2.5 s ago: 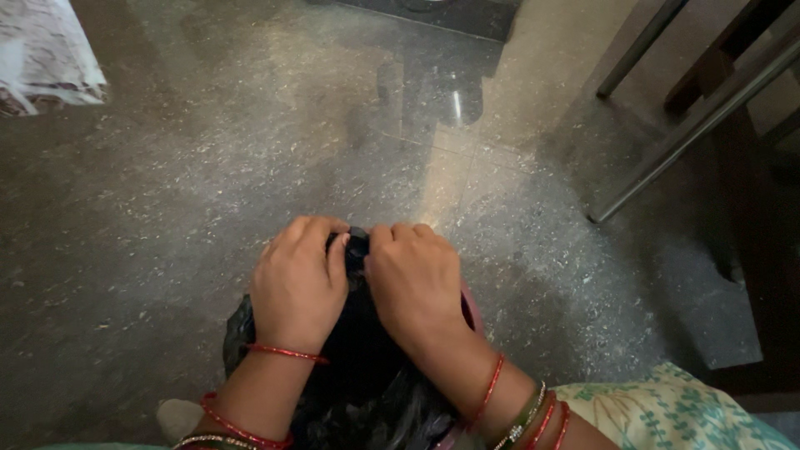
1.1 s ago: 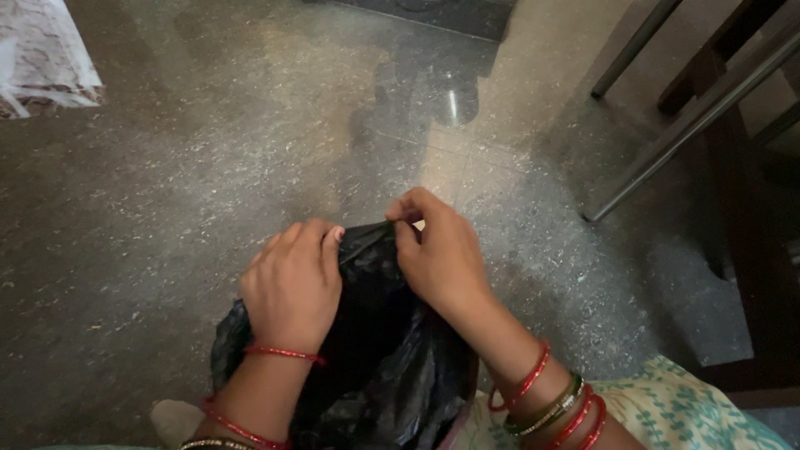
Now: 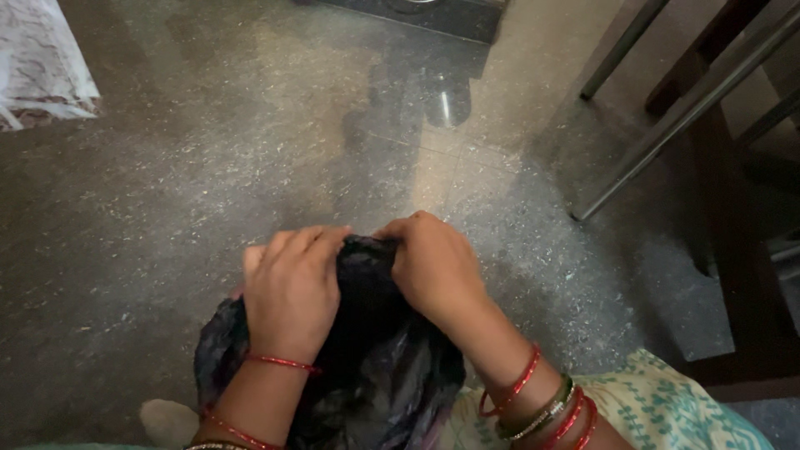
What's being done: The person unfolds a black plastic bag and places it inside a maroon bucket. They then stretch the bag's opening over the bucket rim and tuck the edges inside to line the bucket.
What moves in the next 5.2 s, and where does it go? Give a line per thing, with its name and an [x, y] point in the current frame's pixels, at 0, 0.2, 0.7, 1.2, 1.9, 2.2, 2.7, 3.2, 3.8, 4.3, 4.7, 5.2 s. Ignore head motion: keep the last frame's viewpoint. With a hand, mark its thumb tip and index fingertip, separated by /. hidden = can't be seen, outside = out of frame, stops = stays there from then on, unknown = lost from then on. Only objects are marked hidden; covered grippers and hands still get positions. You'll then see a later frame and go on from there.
black plastic bag: [340, 352] [332, 354] [330, 355] [327, 357] [315, 354] [311, 354] [313, 357] [320, 351] [317, 352] [318, 353] [322, 354] [325, 351]
maroon bucket: [340, 357] [332, 359] [330, 360] [324, 363] [312, 360] [309, 359] [311, 362] hidden hidden hidden hidden hidden
left hand: [333, 249]/[346, 230] [320, 248]/[326, 231] [321, 255]/[329, 224] [359, 254]/[373, 241] [325, 240]/[329, 229] [324, 242]/[332, 228] [336, 250]/[347, 233] [318, 241]/[321, 230] [343, 241]/[337, 237] [326, 236]/[305, 240] [354, 246]/[349, 227] [335, 237]/[313, 237]
right hand: [409, 245]/[380, 234] [403, 242]/[379, 237] [411, 257]/[388, 238] [415, 263]/[392, 246] [403, 262]/[391, 256] [394, 261]/[389, 259] [377, 270]/[391, 274] [384, 253]/[381, 253] [373, 251]/[369, 252] [371, 248]/[376, 247] stops

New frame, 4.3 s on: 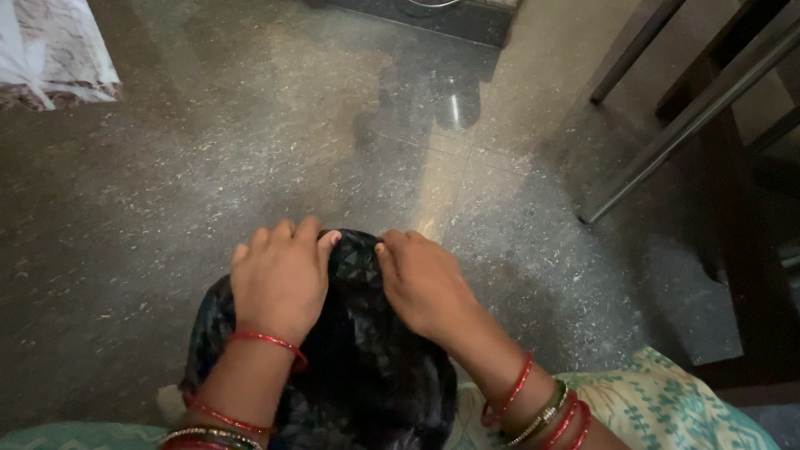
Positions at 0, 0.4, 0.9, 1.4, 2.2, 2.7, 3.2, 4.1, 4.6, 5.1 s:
left hand: [334, 234]/[314, 237] [362, 243]/[356, 225] [343, 234]/[321, 234] [353, 241]/[349, 220] [308, 242]/[302, 237] [370, 334]/[367, 295] [342, 396]/[367, 322] [388, 424]/[339, 440] outside outside
right hand: [378, 245]/[383, 245] [377, 246]/[388, 252] [377, 246]/[388, 247] [378, 248]/[384, 241] [384, 247]/[390, 236] [385, 250]/[388, 238] [388, 250]/[391, 235] [345, 339]/[326, 332] [360, 373]/[337, 326] [352, 368]/[336, 324]

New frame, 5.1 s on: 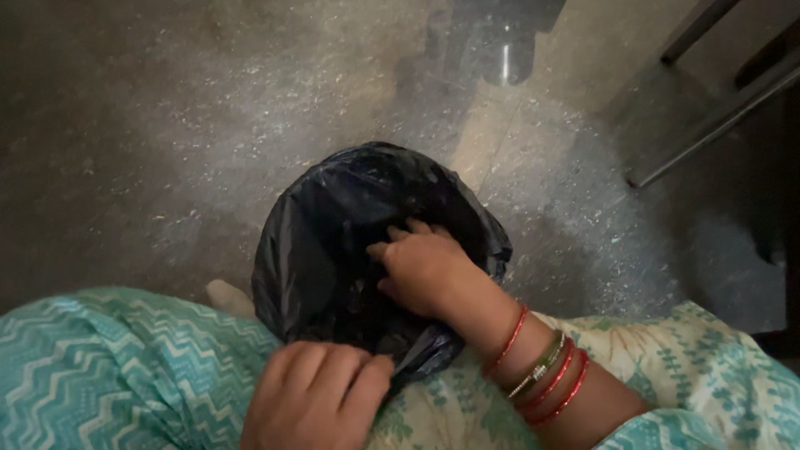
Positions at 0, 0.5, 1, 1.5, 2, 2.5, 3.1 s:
black plastic bag: [375, 260] [377, 261] [392, 266] [389, 265] [390, 266] [384, 279] [379, 229]
left hand: [376, 387]/[381, 360] [352, 404]/[356, 384] [352, 268]/[353, 209] [354, 241]/[333, 162] [303, 213]/[274, 164] [391, 288]/[322, 225] [417, 339]/[277, 211]
right hand: [384, 291]/[372, 251] [384, 291]/[374, 253] [369, 252]/[361, 215] [378, 250]/[374, 156] [396, 232]/[431, 150] [387, 275]/[436, 214] [467, 220]/[499, 185]

